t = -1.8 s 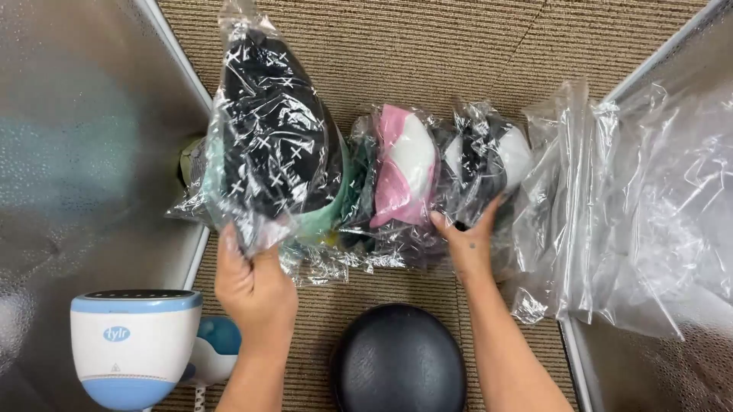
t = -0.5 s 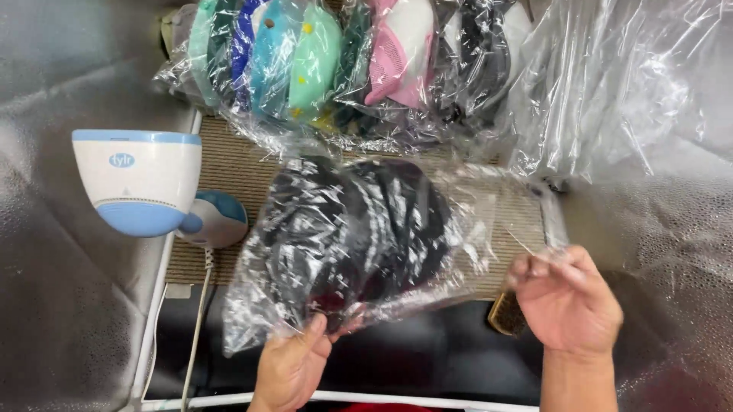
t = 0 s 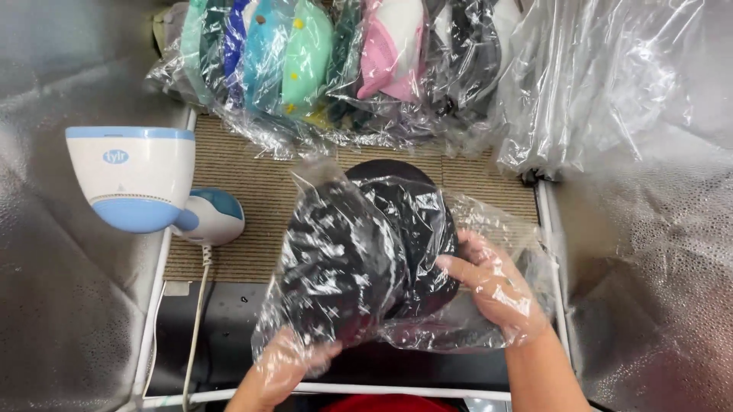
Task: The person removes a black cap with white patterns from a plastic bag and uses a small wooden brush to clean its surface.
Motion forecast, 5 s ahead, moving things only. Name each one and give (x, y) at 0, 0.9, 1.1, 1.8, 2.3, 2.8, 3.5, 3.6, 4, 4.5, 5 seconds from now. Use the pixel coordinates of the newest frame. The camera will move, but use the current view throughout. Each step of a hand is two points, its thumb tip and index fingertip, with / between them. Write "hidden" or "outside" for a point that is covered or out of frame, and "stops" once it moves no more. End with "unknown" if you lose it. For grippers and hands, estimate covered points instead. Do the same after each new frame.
black cap with white crosses: (364, 261) (386, 184) (407, 247) (592, 244) (663, 230) (421, 223) (373, 320) (387, 324) (386, 310) (397, 226) (398, 173)
clear plastic bag: (395, 269) (424, 195) (423, 255) (376, 272) (397, 304) (396, 250) stops
left hand: (339, 346)/(342, 326) (329, 202)/(330, 195) (295, 249)/(304, 246) (270, 284)/(275, 290) (287, 303)/(285, 316) (318, 266)/(316, 242) (345, 264)/(340, 243) (343, 252)/(344, 242) (343, 237)/(348, 233) (330, 236)/(334, 231) (330, 187)/(339, 192)
right hand: (438, 261)/(433, 237) (517, 237)/(499, 204) (483, 244)/(494, 228) (683, 277)/(700, 276) (690, 284)/(675, 253) (444, 301)/(453, 244) (392, 334)/(385, 291) (405, 324)/(398, 293) (371, 282)/(382, 260) (417, 157)/(402, 141) (390, 91)/(388, 93)

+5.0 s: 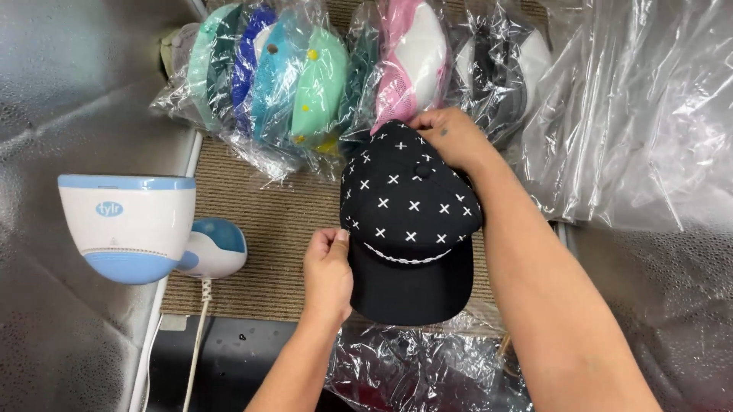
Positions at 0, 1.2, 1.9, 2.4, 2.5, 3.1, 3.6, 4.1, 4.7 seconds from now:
black cap with white crosses: (410, 220) (404, 218) (392, 253) (393, 254) (392, 253) (393, 257) (396, 255) (395, 257) (393, 245)
left hand: (338, 233)/(347, 238) (341, 242)/(346, 245) (324, 261)/(322, 274) (366, 171)/(375, 172) (364, 173)/(375, 175) (328, 203)/(323, 203) (344, 283)/(333, 255) (349, 291)/(341, 281) (350, 290)/(349, 289)
right hand: (404, 133)/(402, 134) (455, 208)/(452, 202) (462, 228)/(459, 221) (427, 176)/(420, 168) (425, 176)/(419, 171) (458, 211)/(453, 202) (458, 244)/(459, 229) (462, 269)/(455, 245) (438, 285)/(450, 245)

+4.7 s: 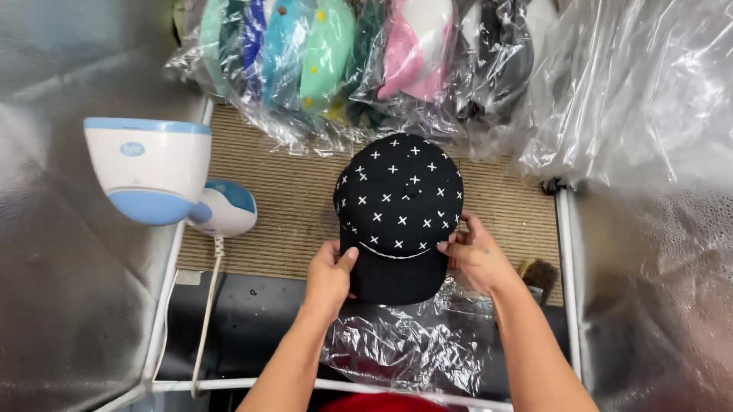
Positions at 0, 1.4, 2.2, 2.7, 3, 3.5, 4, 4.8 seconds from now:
clear plastic bag: (407, 341) (392, 241) (414, 247) (407, 249) (404, 265) (404, 361) (547, 282) outside
left hand: (356, 256)/(354, 257) (329, 217)/(327, 214) (307, 192)/(308, 206) (303, 265)/(252, 220) (317, 316)/(307, 267) (351, 305)/(362, 290) (546, 306)/(528, 212) outside
right hand: (440, 253)/(453, 216) (463, 267)/(464, 242) (554, 141)/(514, 153) (515, 241)/(555, 197) (514, 326)/(530, 248) outside/(549, 355) (631, 280)/(544, 211) outside

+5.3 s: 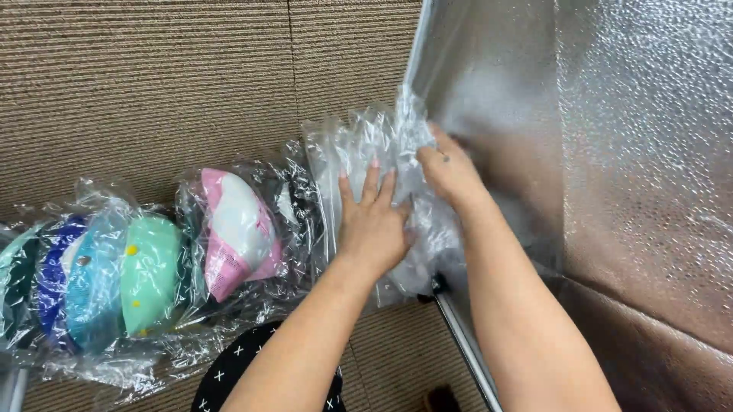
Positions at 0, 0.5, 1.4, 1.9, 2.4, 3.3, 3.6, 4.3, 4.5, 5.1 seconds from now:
black cap with white crosses: (246, 372) (246, 372) outside outside outside outside outside outside outside outside
small wooden brush: (441, 401) (441, 401) (441, 401) (441, 401) (441, 401) outside outside (303, 334) (324, 355) outside
left hand: (416, 230)/(411, 201) (408, 242)/(367, 199) outside outside outside outside outside outside outside outside
right hand: (428, 148)/(435, 118) (455, 151)/(471, 125) (330, 402)/(330, 358) outside/(330, 395) outside outside/(435, 371) (432, 404)/(443, 373) (296, 373)/(291, 342) (323, 358)/(320, 336) outside

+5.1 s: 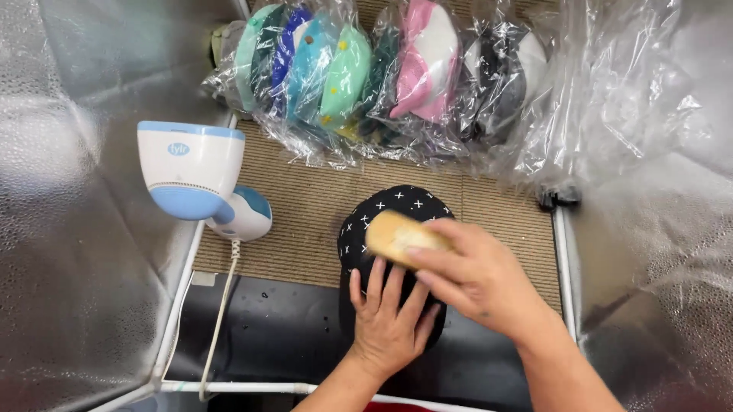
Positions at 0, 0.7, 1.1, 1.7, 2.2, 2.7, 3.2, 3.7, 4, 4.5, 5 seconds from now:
black cap with white crosses: (392, 257) (402, 255) (400, 255) (397, 260) (397, 260) (393, 256) (395, 251) (403, 253) (405, 247) (399, 252) (402, 252)
small wooden brush: (409, 243) (436, 183) (437, 168) (418, 171) (401, 232) (410, 213) (462, 230) (488, 264) (494, 184) (403, 206) (430, 185)
right hand: (430, 265)/(420, 241) (437, 189)/(435, 187) (434, 204)/(427, 184) (422, 213)/(421, 192) (415, 240)/(411, 224) (422, 246)/(417, 221) (465, 252)/(470, 227) (486, 269)/(487, 250) (467, 210)/(469, 189) (409, 227)/(400, 208) (433, 201)/(428, 184)

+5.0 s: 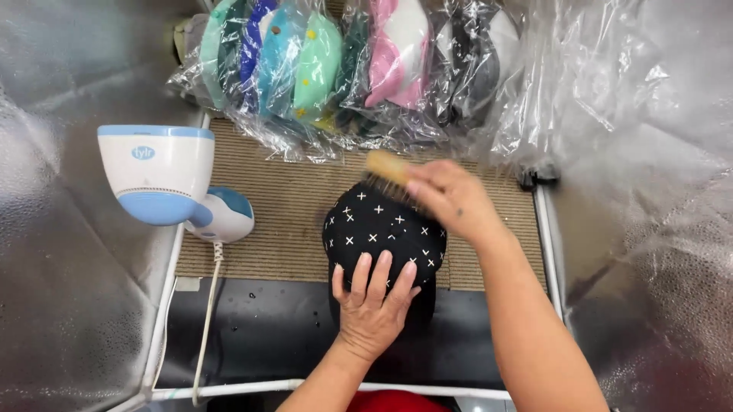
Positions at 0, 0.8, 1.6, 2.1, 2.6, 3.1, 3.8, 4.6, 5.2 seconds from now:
small wooden brush: (399, 181) (388, 206) (434, 182) (449, 221) (455, 240) (407, 217) (437, 244) (411, 215) hidden
left hand: (418, 288)/(413, 269) (418, 286)/(413, 267) (417, 287)/(413, 268) (415, 289)/(410, 269) (416, 287)/(412, 268) (416, 291)/(412, 272) (414, 288)/(411, 269) (399, 225)/(398, 194) (357, 174)/(331, 178)
right hand: (411, 194)/(405, 177) (407, 199)/(399, 184) (435, 190)/(436, 178) (450, 242)/(454, 217) (456, 258)/(454, 233) (432, 235)/(428, 208) (448, 269)/(456, 239) (406, 260)/(443, 236) (400, 273)/(428, 244)

